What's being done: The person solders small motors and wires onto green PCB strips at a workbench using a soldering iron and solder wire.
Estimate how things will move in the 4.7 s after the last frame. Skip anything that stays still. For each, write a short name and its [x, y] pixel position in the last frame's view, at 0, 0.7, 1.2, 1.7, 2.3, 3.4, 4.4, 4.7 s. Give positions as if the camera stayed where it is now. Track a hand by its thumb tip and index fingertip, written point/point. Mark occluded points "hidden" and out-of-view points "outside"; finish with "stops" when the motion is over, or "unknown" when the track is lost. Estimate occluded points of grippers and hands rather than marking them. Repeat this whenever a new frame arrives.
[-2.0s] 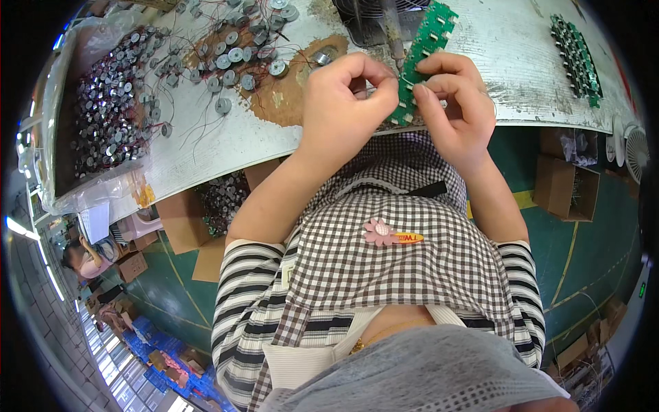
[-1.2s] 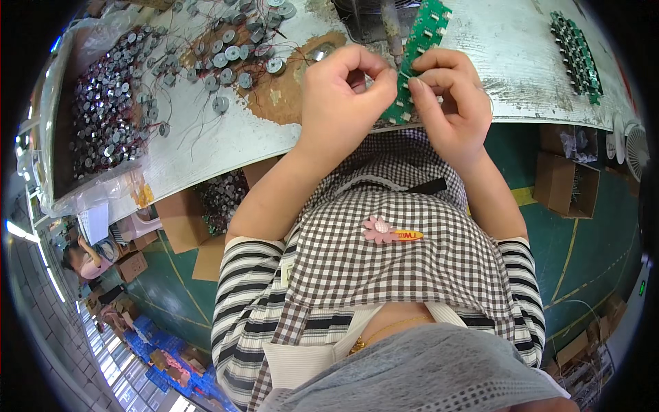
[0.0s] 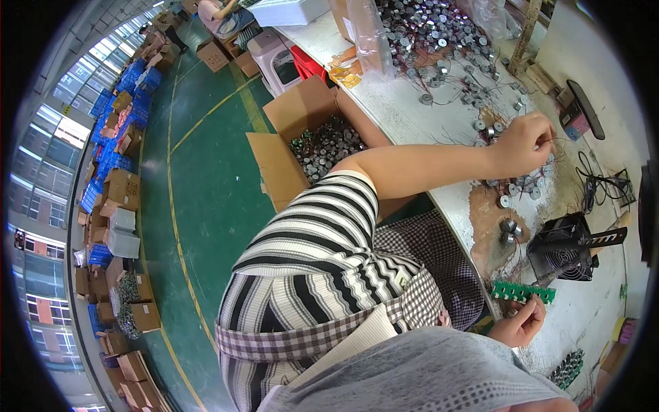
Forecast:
green PCB strip: [523, 294] [518, 288] [522, 288] [526, 289] [520, 291] [509, 291] stops
left hand: [547, 150]/[546, 149] [513, 268]/[509, 268] [513, 278]/[511, 276] [518, 280]/[515, 279] [517, 282]/[512, 280] [549, 186]/[546, 182] [512, 273]/[510, 272] [513, 279]/[511, 275]
right hand: [533, 304]/[531, 302] [519, 302]/[519, 303] [518, 296]/[520, 300] [522, 295]/[525, 299] [516, 298]/[520, 302] [525, 302]/[525, 302] [522, 301]/[523, 302] [518, 297]/[520, 301]

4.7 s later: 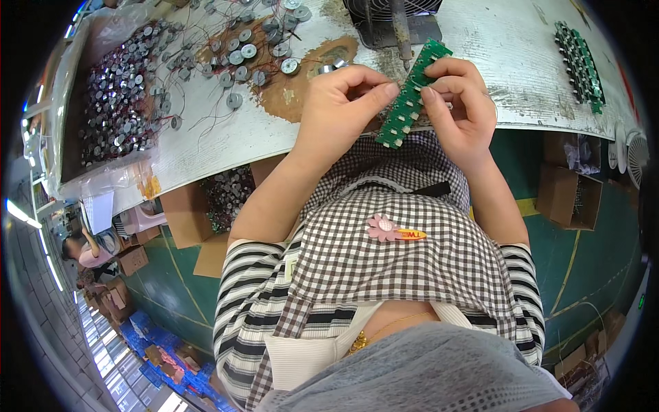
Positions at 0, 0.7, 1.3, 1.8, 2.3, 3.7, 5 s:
green PCB strip: [412, 94] [412, 92] [409, 98] [419, 107] [411, 108] [403, 109] [403, 111]
thin solder wire: [421, 89] [419, 82] [419, 83] hidden hidden [432, 81] [421, 87]
left hand: [394, 91]/[390, 88] [402, 83]/[396, 83] [401, 80]/[395, 80] [407, 90]/[400, 87] [191, 39]/[187, 38] [335, 76]/[339, 76] [397, 90]/[398, 90]
right hand: [426, 90]/[433, 90] [424, 85]/[431, 83] [422, 87]/[429, 85] [432, 89]/[440, 87] [440, 77]/[443, 78] [437, 82]/[440, 80] [423, 93]/[431, 89]

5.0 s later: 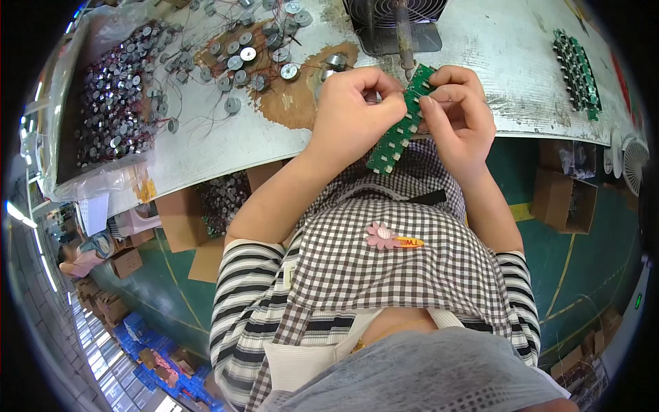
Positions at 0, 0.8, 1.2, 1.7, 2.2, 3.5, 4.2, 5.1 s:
green PCB strip: [403, 119] [401, 124] [406, 124] [412, 123] [401, 129] [397, 132] stops
left hand: [397, 99]/[397, 98] [398, 94]/[394, 95] [276, 50]/[250, 32] [220, 66]/[216, 57] [306, 74]/[319, 62] [398, 87]/[394, 91] [397, 92]/[392, 93] [404, 96]/[397, 94]
right hand: [422, 101]/[430, 98] [423, 102]/[429, 98] [440, 91]/[441, 93] [439, 89]/[439, 91] [435, 97]/[436, 97] [421, 102]/[428, 101] [423, 107]/[430, 102] [420, 103]/[430, 96]

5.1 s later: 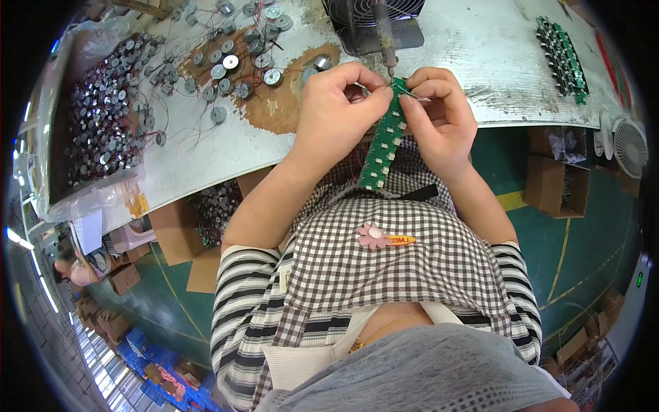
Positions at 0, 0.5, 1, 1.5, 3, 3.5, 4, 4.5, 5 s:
green PCB strip: [388, 134] [383, 138] [323, 118] [301, 124] [300, 112] [298, 103] [200, 187] [208, 223] hidden
left hand: [390, 94]/[383, 92] [354, 165]/[372, 150] [287, 104]/[300, 108] [281, 104]/[299, 111] [287, 103]/[308, 101] [291, 108]/[309, 112] [207, 184]/[217, 181] [210, 216]/[209, 212] [176, 195]/[178, 189]
right hand: [407, 99]/[416, 92] [413, 94]/[418, 84] [331, 104]/[322, 91] [303, 123]/[308, 111] [314, 104]/[321, 96] [320, 133]/[325, 137] [293, 191]/[280, 175] [330, 179]/[315, 160] [352, 155]/[334, 145]

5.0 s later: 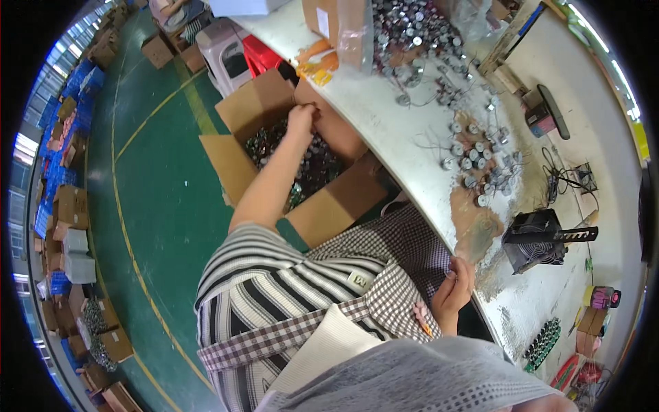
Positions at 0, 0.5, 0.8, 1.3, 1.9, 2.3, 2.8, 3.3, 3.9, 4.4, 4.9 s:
green PCB strip: hidden hidden [543, 343] [543, 343] [532, 319] [525, 314] [497, 299] [500, 282] [525, 289] stops
thin solder wire: hidden hidden hidden hidden hidden [514, 351] [480, 321] hidden hidden hidden hidden
handful of small wired motors: hidden hidden hidden hidden hidden hidden hidden hidden [413, 49] [374, 25] [390, 48]
left hand: [316, 106]/[320, 106] [446, 271]/[444, 269] [469, 306]/[456, 308] [463, 335]/[455, 334] [458, 315]/[451, 314] [476, 303]/[467, 314] [481, 298]/[472, 301] [482, 295]/[481, 289] [420, 90]/[421, 72] [386, 48]/[374, 27] [396, 67]/[397, 47]
right hand: [454, 271]/[458, 259] [445, 278]/[463, 262] [464, 318]/[473, 319] [543, 352]/[543, 352] [520, 336]/[526, 339] [509, 331]/[511, 331] [483, 318]/[485, 317] [482, 299]/[481, 300] [506, 303]/[505, 303] [510, 304]/[510, 305] [513, 299]/[512, 297]

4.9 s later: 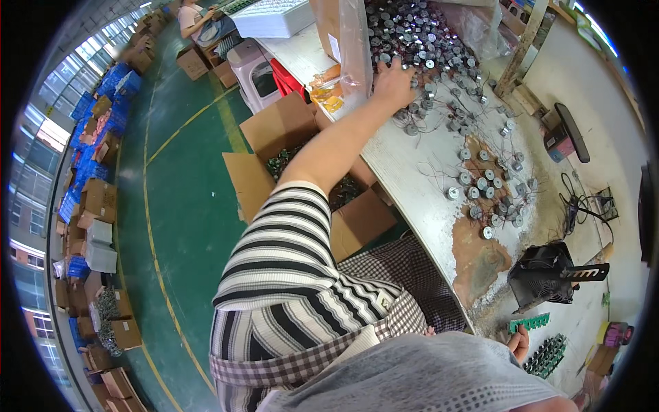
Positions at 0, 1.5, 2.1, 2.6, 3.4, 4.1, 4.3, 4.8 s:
handful of small wired motors: [404, 72] [467, 161] stops
left hand: [410, 92]/[411, 71] [512, 76]/[520, 85] [497, 162]/[499, 155] [520, 140]/[525, 135] [494, 162]/[495, 160] [524, 140]/[517, 136] [531, 119]/[526, 105] [501, 180]/[496, 168]
right hand: [518, 336]/[518, 334] [514, 335]/[512, 335] [512, 335]/[512, 335] [513, 333]/[511, 335] [509, 326]/[506, 332] [513, 328]/[511, 332] stops

